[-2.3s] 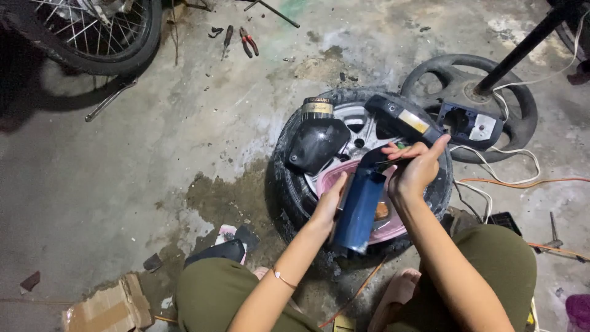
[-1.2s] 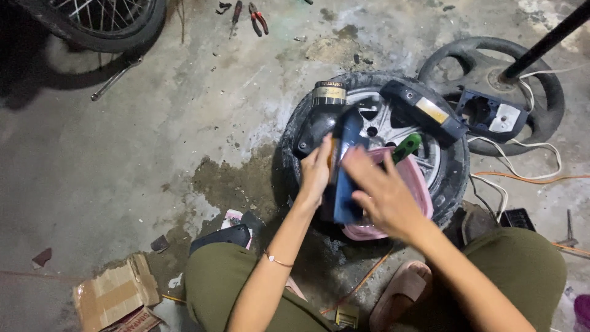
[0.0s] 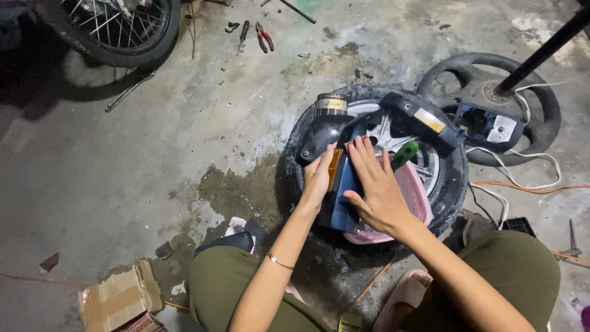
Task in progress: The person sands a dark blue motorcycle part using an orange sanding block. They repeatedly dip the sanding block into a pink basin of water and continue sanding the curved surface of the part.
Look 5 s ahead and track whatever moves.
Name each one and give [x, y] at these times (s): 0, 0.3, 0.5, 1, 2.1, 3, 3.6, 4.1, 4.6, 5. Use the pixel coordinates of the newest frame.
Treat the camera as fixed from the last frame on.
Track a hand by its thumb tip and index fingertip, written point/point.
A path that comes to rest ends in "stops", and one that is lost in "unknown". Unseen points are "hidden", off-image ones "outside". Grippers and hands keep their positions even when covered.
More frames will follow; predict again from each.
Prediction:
dark blue motorcycle fork cover with orange reflector: [342, 177] [343, 172] [338, 165] [337, 176] [336, 188] [338, 168] [343, 172] [341, 171] [338, 168] [344, 183]
reddish-orange sanding pad: [350, 148] [336, 173] [326, 191] hidden hidden hidden hidden hidden hidden hidden
left hand: [334, 144]/[339, 143] [342, 144]/[346, 161] [327, 148]/[332, 151] [328, 154]/[331, 169] [336, 147]/[341, 166] [321, 146]/[337, 159] [332, 145]/[345, 166] [318, 148]/[330, 164] [326, 146]/[335, 159] [338, 152]/[345, 166]
right hand: [340, 193]/[347, 146] [320, 231]/[334, 173] [318, 252]/[325, 187] [328, 251]/[325, 186] [331, 228]/[326, 165] [334, 271]/[306, 213] [343, 242]/[318, 191] [339, 276]/[312, 217] [335, 255]/[312, 196] [355, 187]/[338, 150]

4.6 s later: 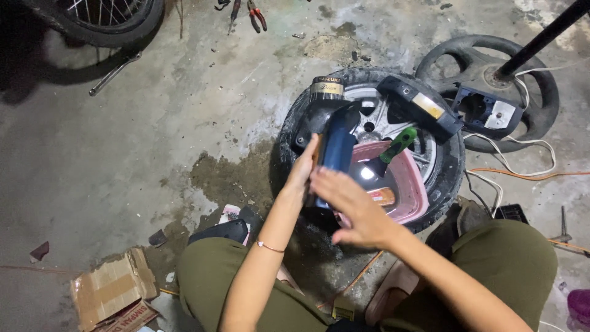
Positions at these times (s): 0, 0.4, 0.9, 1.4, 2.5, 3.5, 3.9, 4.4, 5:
dark blue motorcycle fork cover with orange reflector: [334, 157] [339, 172] [331, 158] [333, 176] [332, 175] [333, 174] [332, 177] [334, 155] [328, 156]
left hand: [321, 133]/[331, 147] [334, 140]/[341, 154] [311, 141]/[325, 157] [332, 142]/[338, 158] [321, 135]/[331, 150] [329, 132]/[336, 149] [325, 130]/[340, 154] [318, 136]/[329, 155] [311, 136]/[323, 156]
right hand: [330, 247]/[307, 186] [351, 177]/[334, 138] [328, 251]/[308, 194] [336, 189]/[328, 140] [323, 214]/[315, 161] [329, 221]/[322, 159] [336, 198]/[329, 152] [318, 249]/[303, 206] [321, 263]/[301, 202]

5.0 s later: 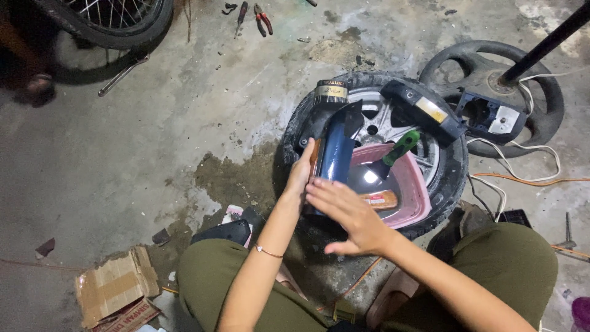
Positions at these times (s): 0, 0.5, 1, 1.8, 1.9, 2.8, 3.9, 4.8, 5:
dark blue motorcycle fork cover with orange reflector: [334, 157] [342, 178] [342, 177] [342, 176] [342, 176] [325, 154] [338, 172] [323, 152] [334, 162]
left hand: [318, 137]/[328, 157] [337, 142]/[342, 157] [336, 138]/[344, 158] [336, 142]/[342, 158] [334, 141]/[342, 158] [305, 138]/[320, 148] [329, 137]/[340, 151] [304, 128]/[320, 146] [323, 136]/[333, 153]
right hand: [326, 260]/[307, 201] [350, 180]/[344, 134] [339, 196]/[333, 151] [352, 174]/[343, 133] [353, 177]/[345, 130] [335, 245]/[310, 181] [350, 182]/[340, 132] [324, 259]/[307, 192] [330, 228]/[320, 173]

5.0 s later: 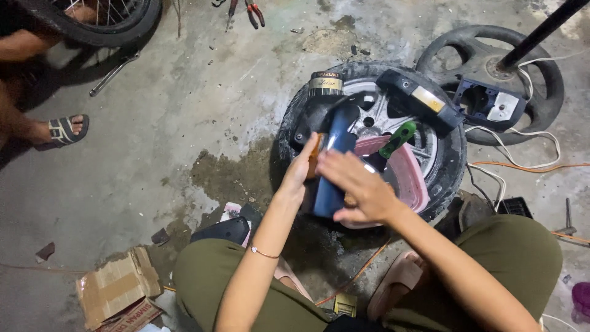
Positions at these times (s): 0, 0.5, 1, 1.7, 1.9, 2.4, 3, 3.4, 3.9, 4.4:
dark blue motorcycle fork cover with orange reflector: [333, 157] [332, 157] [334, 184] [323, 163] [321, 166] [317, 168] [325, 180] [318, 160] [337, 158] [400, 118]
reddish-orange sanding pad: hidden hidden hidden [363, 169] [354, 174] [328, 173] [346, 131] [327, 155] hidden hidden
left hand: [320, 130]/[331, 147] [318, 133]/[328, 146] [336, 147]/[334, 135] [308, 139]/[311, 138] [304, 139]/[313, 137] [307, 144]/[320, 148] [322, 146]/[335, 150] [303, 132]/[320, 135] [314, 144]/[316, 140] [353, 181]/[357, 169]
right hand: [330, 224]/[318, 168] [324, 215]/[315, 163] [352, 162]/[336, 139] [365, 165]/[357, 154] [359, 182]/[353, 169] [337, 199]/[325, 172] [328, 177]/[340, 129] [316, 193]/[325, 152] [339, 193]/[359, 146] [397, 152]/[422, 114]

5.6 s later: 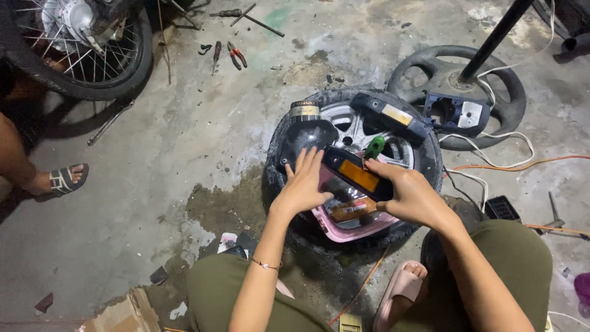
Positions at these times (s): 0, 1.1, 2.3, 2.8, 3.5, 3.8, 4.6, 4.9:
dark blue motorcycle fork cover with orange reflector: [358, 176] [314, 162] [320, 155] [307, 159] [307, 173] [308, 168] [339, 178] [345, 185]
reddish-orange sanding pad: hidden [374, 160] hidden [362, 164] [349, 193] [346, 164] [334, 190] [357, 129]
left hand: [330, 200]/[321, 153] [319, 169]/[303, 162] [304, 148]/[303, 155] [292, 143]/[289, 149] [292, 152]/[290, 159] [295, 148]/[290, 153] [322, 157]/[331, 168] [332, 157]/[336, 161]
right hand: [378, 206]/[364, 162] [372, 160]/[378, 147] [327, 209]/[305, 189] [370, 161]/[367, 151] [347, 192]/[343, 182] [351, 164]/[354, 156] [355, 198]/[337, 189] [372, 140]/[358, 127]

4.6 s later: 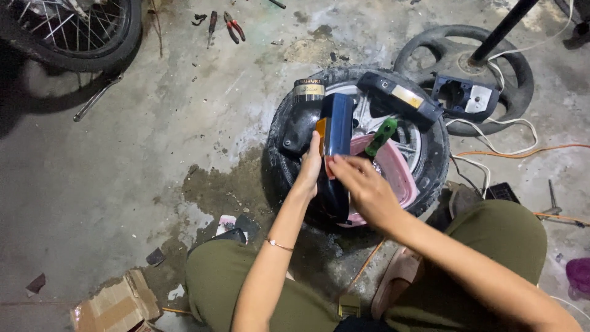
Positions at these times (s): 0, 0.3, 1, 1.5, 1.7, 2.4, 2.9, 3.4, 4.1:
dark blue motorcycle fork cover with orange reflector: [336, 155] [342, 161] [294, 136] [290, 122] [276, 118] [282, 115] [276, 118] [289, 121] [314, 124]
reddish-orange sanding pad: [330, 167] [356, 103] [344, 159] [342, 174] [341, 158] [340, 142] [342, 175] [353, 136] [346, 119]
left hand: [319, 133]/[327, 145] [330, 130]/[333, 137] [270, 114]/[284, 126] [285, 135]/[287, 135] [286, 134]/[279, 131] [310, 135]/[286, 132] [297, 132]/[275, 129] [303, 122]/[282, 121] [301, 124]/[306, 127]
right hand: [351, 175]/[333, 165] [371, 115]/[357, 101] [338, 159]/[338, 150] [339, 174]/[338, 168] [344, 159]/[341, 152] [341, 143]/[345, 134] [342, 173]/[343, 166] [356, 136]/[354, 125] [360, 125]/[350, 116]

